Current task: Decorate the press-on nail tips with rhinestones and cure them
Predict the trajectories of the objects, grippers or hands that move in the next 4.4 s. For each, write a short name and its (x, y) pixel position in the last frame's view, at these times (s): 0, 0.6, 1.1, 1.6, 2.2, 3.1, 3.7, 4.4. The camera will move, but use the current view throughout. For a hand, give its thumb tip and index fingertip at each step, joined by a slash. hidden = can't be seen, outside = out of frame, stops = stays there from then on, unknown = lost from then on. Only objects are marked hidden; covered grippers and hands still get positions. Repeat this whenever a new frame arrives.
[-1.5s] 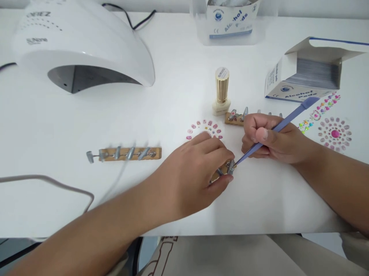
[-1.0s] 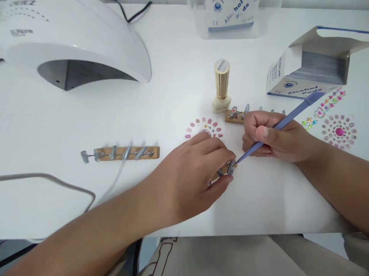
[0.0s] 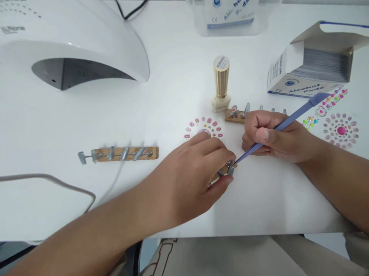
purple tweezers: (281, 127) (282, 128) (282, 127) (283, 127) (288, 124) (287, 126) (287, 126) (289, 129)
left hand: (225, 173)/(230, 167) (225, 172)/(232, 167) (225, 173)/(234, 163) (224, 182)/(231, 182) (213, 174)/(226, 177) (226, 172)/(234, 164) stops
right hand: (254, 131)/(263, 142) (255, 133)/(263, 144) (255, 133)/(264, 144) (256, 133)/(265, 144) (267, 121)/(272, 139) (259, 130)/(270, 143) (257, 128)/(270, 143) (261, 130)/(270, 145)

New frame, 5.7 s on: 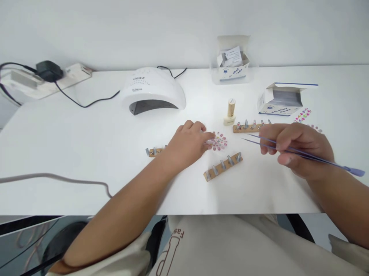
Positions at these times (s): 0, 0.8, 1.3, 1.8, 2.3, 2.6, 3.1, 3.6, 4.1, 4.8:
purple tweezers: (304, 154) (282, 167) (287, 159) (282, 167) (279, 168) (282, 166) (282, 176) (289, 165) (287, 167) (284, 167)
clear sheet of pink nail stickers: (217, 142) (229, 147) (236, 132) (237, 143) (234, 142) (235, 141) (226, 145) (232, 148) (230, 155) (222, 147)
small yellow rhinestone: hidden hidden hidden (230, 156) (230, 155) (232, 155) (233, 156) (241, 157) (241, 164) (234, 153)
left hand: (209, 143)/(213, 137) (207, 151)/(214, 144) (219, 145)/(220, 133) (225, 150)/(230, 161) (225, 153)/(231, 158) (229, 152)/(233, 156) (234, 160)/(234, 160) (222, 154)/(222, 154) (227, 170)/(232, 167) (227, 155)/(230, 157)
right hand: (277, 160)/(279, 155) (267, 178)/(262, 176) (282, 162)/(274, 163) (277, 176)/(268, 178) (277, 175)/(267, 178) (285, 175)/(273, 178) (288, 196)/(268, 189) (295, 177)/(278, 177) (293, 179)/(274, 183) (294, 185)/(273, 176)

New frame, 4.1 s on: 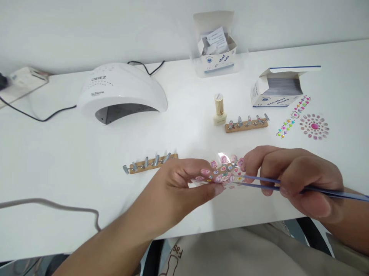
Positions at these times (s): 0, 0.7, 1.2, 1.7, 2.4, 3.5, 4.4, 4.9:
purple tweezers: (306, 189) (299, 185) (295, 184) (289, 182) (287, 178) (286, 175) (289, 181) (288, 183)
clear sheet of pink nail stickers: (224, 169) (212, 163) (215, 165) (212, 165) (217, 166) stops
small yellow rhinestone: (239, 178) (228, 166) (228, 169) (226, 170) (227, 176) (228, 179) (229, 174) (229, 173)
left hand: (223, 187)/(228, 183) (220, 170)/(224, 173) (217, 170)/(221, 181) (218, 171)/(225, 168) (222, 175)/(229, 182) (223, 175)/(226, 183) (224, 174)/(232, 182) (223, 174)/(231, 180)
right hand: (321, 215)/(289, 213) (319, 218)/(284, 198) (311, 209)/(281, 197) (313, 203)/(281, 197) (301, 185)/(278, 192) (301, 179)/(281, 193) (307, 191)/(279, 194) (308, 202)/(283, 198)

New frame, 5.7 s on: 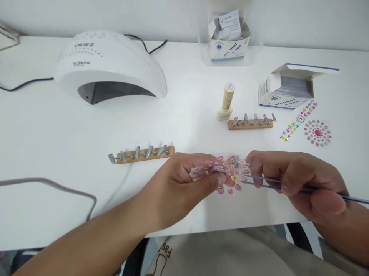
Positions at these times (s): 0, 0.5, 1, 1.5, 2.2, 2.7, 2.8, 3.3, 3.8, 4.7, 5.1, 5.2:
purple tweezers: (306, 189) (304, 191) (305, 187) (306, 183) (304, 178) (303, 196) (304, 197) (284, 137) (261, 130) (258, 131) stops
clear sheet of pink nail stickers: (221, 170) (221, 171) (221, 170) (221, 170) (221, 169) (222, 169) (217, 153) (187, 129) stops
small yellow rhinestone: (234, 178) (233, 177) (233, 175) (233, 176) (233, 177) (234, 187) (237, 191) (233, 166) (225, 160) stops
left hand: (227, 177)/(239, 184) (226, 176)/(233, 188) (226, 176)/(228, 190) (226, 176)/(231, 187) (228, 176)/(238, 184) (223, 171)/(228, 184) (210, 153)/(214, 161) (229, 179)/(218, 164) (224, 168)/(224, 165) stops
right hand: (347, 218)/(292, 207) (340, 207)/(292, 205) (334, 198)/(290, 201) (329, 191)/(291, 198) (329, 178)/(280, 188) (330, 220)/(285, 208) (353, 219)/(297, 210) (270, 133)/(270, 152) (245, 133)/(251, 148) stops

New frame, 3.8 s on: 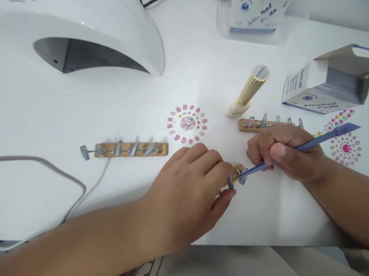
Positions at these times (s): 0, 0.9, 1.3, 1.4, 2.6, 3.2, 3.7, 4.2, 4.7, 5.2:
purple tweezers: (297, 150) (289, 149) (288, 150) (288, 150) (321, 236) (314, 245) (309, 253) (306, 256) (323, 234) (310, 219)
small yellow rhinestone: (234, 180) (230, 179) (230, 179) (230, 179) (240, 209) hidden hidden hidden (237, 199) (235, 184)
left hand: (228, 183)/(228, 176) (227, 183)/(229, 177) (227, 182)/(230, 175) (227, 183)/(230, 175) (226, 200)/(229, 213) (203, 206)/(221, 220) (204, 213)/(216, 226) (205, 218)/(214, 228) (213, 192)/(220, 184) (228, 185)/(224, 177)

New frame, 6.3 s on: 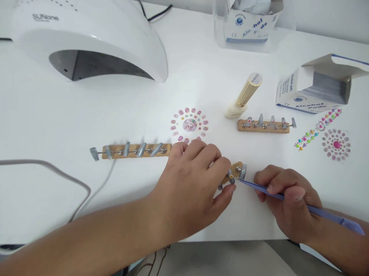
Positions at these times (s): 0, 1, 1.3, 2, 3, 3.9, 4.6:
purple tweezers: (300, 204) (301, 207) (305, 207) (318, 200) outside hidden (316, 256)
clear sheet of pink nail stickers: (190, 125) (190, 125) (190, 125) (190, 125) (197, 128) (229, 171) (225, 180)
left hand: (227, 177)/(222, 174) (218, 183)/(224, 186) (218, 184)/(225, 187) (217, 185)/(230, 180) (197, 129)/(217, 103) (216, 203)/(222, 215) (214, 193)/(204, 215)
right hand: (296, 189)/(271, 199) (294, 194)/(270, 201) (301, 194)/(272, 199) (328, 188)/(289, 190) outside/(334, 208) unknown

